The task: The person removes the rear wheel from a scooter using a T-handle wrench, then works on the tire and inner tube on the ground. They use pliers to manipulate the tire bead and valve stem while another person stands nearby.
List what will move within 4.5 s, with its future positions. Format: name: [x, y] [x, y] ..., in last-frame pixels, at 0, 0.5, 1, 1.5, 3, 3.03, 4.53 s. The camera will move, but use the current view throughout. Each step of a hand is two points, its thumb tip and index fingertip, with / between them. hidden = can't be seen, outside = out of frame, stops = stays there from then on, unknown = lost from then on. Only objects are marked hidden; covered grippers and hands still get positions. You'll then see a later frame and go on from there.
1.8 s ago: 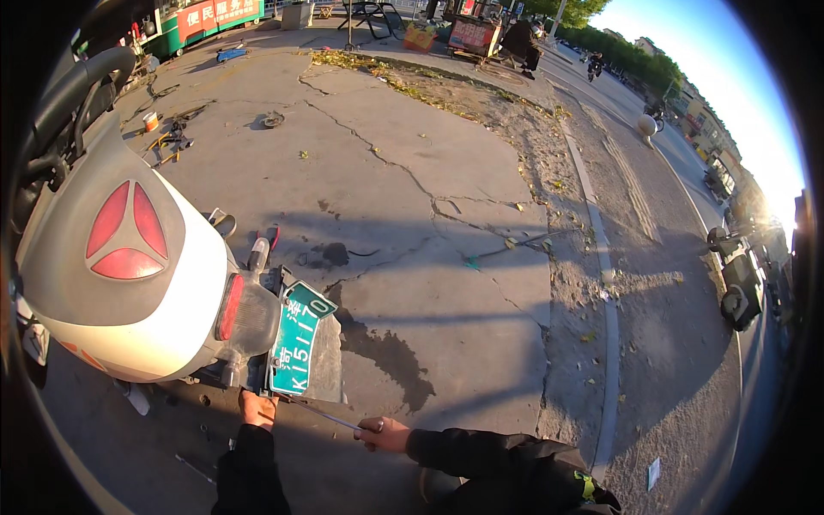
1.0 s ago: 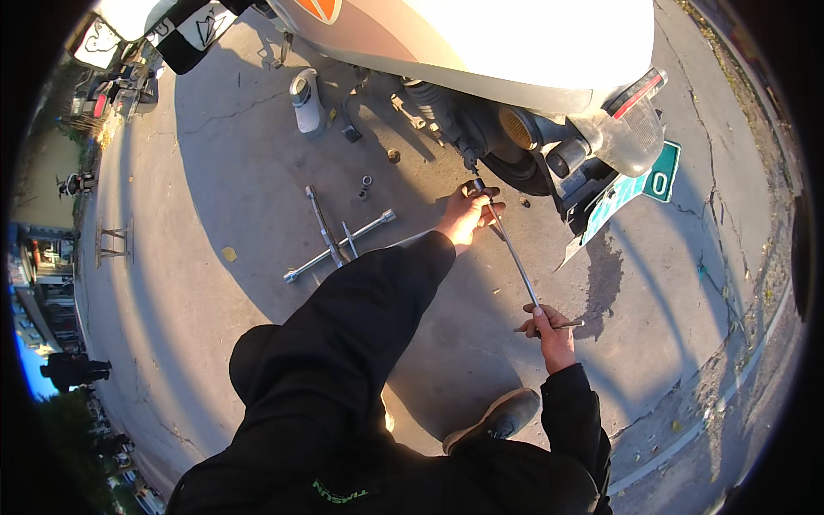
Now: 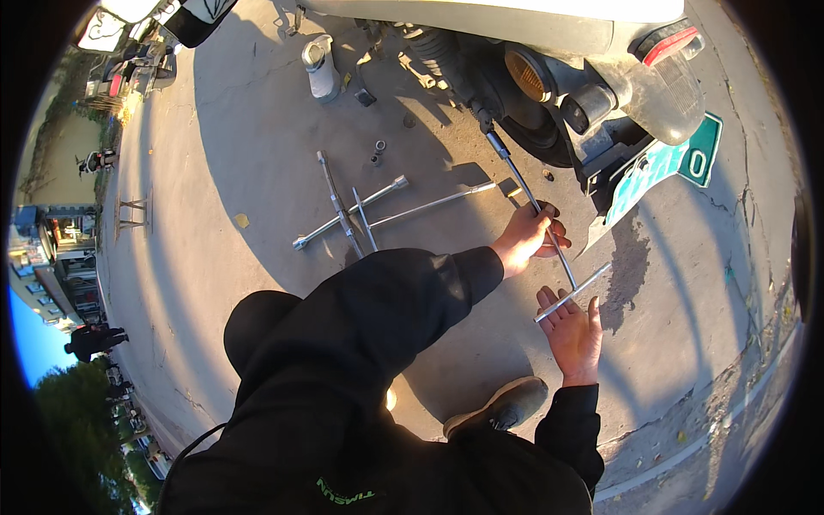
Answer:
left hand: [549, 208]/[555, 216] [549, 200]/[557, 214] [551, 190]/[559, 205] [562, 214]/[568, 231] [562, 205]/[568, 221] [560, 206]/[567, 221] [557, 228]/[564, 241]
right hand: [555, 302]/[563, 284] [565, 292]/[569, 270] [606, 297]/[632, 282] [601, 323]/[619, 298] [596, 307]/[589, 292] [599, 303]/[588, 289] [577, 308]/[568, 305]

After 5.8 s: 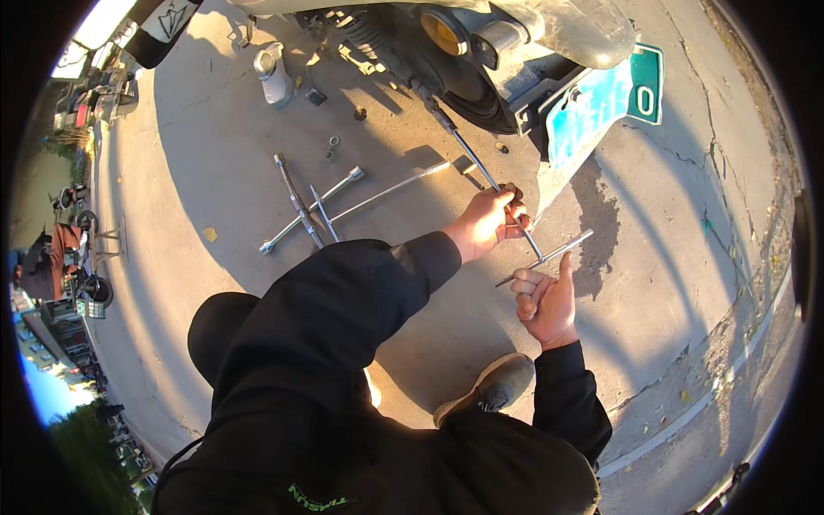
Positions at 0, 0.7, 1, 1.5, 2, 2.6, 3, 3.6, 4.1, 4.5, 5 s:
left hand: [508, 187]/[516, 199] [511, 186]/[522, 197] [512, 186]/[522, 197] [512, 186]/[523, 195] [517, 191]/[526, 195] [519, 194]/[525, 194] [518, 186]/[527, 182] [524, 191]/[530, 187] [508, 187]/[515, 180] [510, 189]/[517, 181] [509, 195]/[517, 179]
right hand: [564, 261]/[513, 274] [559, 262]/[510, 278] [542, 269]/[542, 257] [553, 252]/[525, 255] [542, 270]/[515, 275] [542, 272]/[532, 264] [548, 278]/[524, 279] [543, 289]/[531, 283] [568, 276]/[580, 265] [550, 271]/[543, 244] [561, 255]/[524, 269]

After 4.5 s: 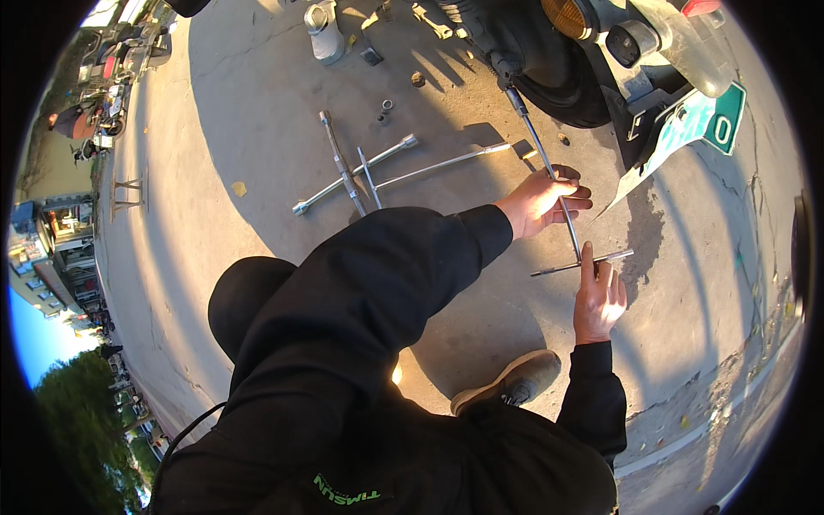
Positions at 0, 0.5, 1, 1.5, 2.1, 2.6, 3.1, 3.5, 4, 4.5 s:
T-handle socket wrench: [551, 173] [552, 175] [560, 175] [556, 175] [555, 179] [559, 182] [562, 178] [561, 176] [562, 176] [533, 229]
left hand: [569, 183]/[575, 176] [567, 188]/[576, 174] [573, 188]/[576, 181] [576, 190]/[579, 182] [574, 201]/[575, 191] [579, 207]/[577, 195] [579, 202]/[579, 192] [583, 201]/[578, 189] [583, 199]/[582, 193] [548, 236]/[550, 233]
right hand: [594, 273]/[592, 244] [605, 258]/[567, 266] [575, 278]/[570, 252] [583, 261]/[577, 246] [594, 260]/[579, 256] [589, 277]/[588, 262] [584, 281]/[581, 256] [581, 287]/[571, 267] [579, 282]/[590, 258] [586, 296]/[578, 290]

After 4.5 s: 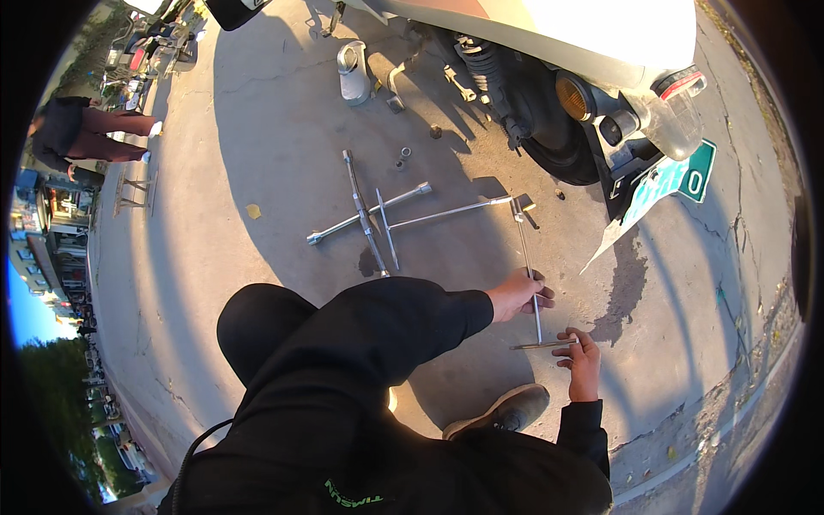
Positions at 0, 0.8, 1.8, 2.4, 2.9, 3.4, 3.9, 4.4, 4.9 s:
T-handle socket wrench: [529, 273] [496, 291] [498, 301] stops
left hand: [541, 280]/[543, 278] [505, 296]/[505, 303] [522, 138]/[525, 144] [518, 144]/[520, 144] [507, 136]/[510, 141] [511, 136]/[517, 144] [511, 133]/[516, 141] [487, 113]/[497, 112] [494, 82]/[503, 83]
right hand: [574, 335]/[566, 330] [562, 341]/[557, 337] [520, 176]/[533, 168] [525, 163]/[525, 170] [506, 147]/[513, 147] [504, 147]/[513, 159] [508, 156]/[511, 160] [534, 154]/[524, 161] [544, 159]/[534, 167]

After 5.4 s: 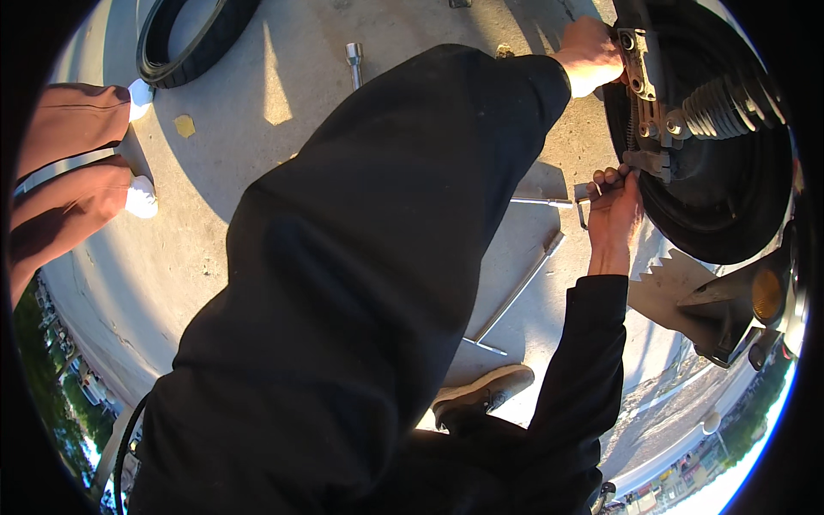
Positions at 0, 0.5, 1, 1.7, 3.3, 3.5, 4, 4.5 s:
black scooter rear wheel: [698, 139] [698, 139] [698, 139] [681, 148] [666, 142] [669, 142] [682, 135] [693, 136]
left hand: [619, 51]/[608, 51] [626, 51]/[618, 51] [618, 43]/[612, 41] [595, 31]/[603, 25] [606, 117]/[603, 123] [608, 118]/[603, 119] [615, 117]/[609, 113] [626, 121]/[619, 119]
right hand: [633, 168]/[618, 169] [617, 173]/[591, 170] [650, 216]/[680, 245] [667, 204]/[697, 209] [665, 195]/[679, 195] [670, 196]/[683, 200] [670, 203]/[701, 215] [680, 218]/[707, 222]

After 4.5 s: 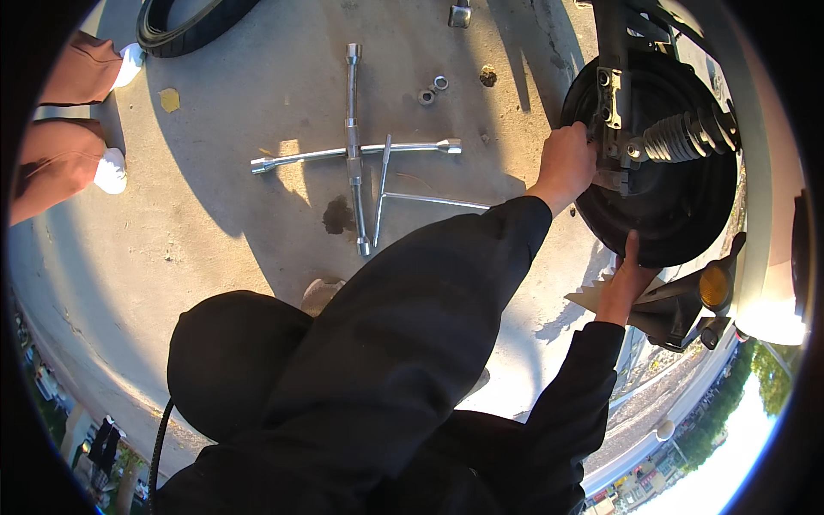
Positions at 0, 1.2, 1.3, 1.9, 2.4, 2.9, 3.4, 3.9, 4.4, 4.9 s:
black scooter rear wheel: [650, 161] [641, 157] [635, 151] [615, 163] [610, 160] [612, 166] [612, 169] [611, 171] [626, 169] [642, 161]
left hand: [589, 145]/[583, 142] [582, 148]/[578, 168] [575, 147]/[580, 167] [556, 122]/[566, 151] [548, 131]/[563, 154] [561, 116]/[570, 148] [550, 122]/[566, 153] [563, 131]/[573, 159] [567, 136]/[560, 137] [580, 135]/[573, 131]
right hand: [633, 231]/[657, 237] [648, 262]/[640, 248] [647, 250]/[645, 238] [621, 212]/[608, 200] [622, 210]/[605, 196] [619, 211]/[613, 199] [618, 212]/[609, 201] [613, 215]/[609, 206] [612, 218]/[632, 220] [619, 224]/[645, 224]

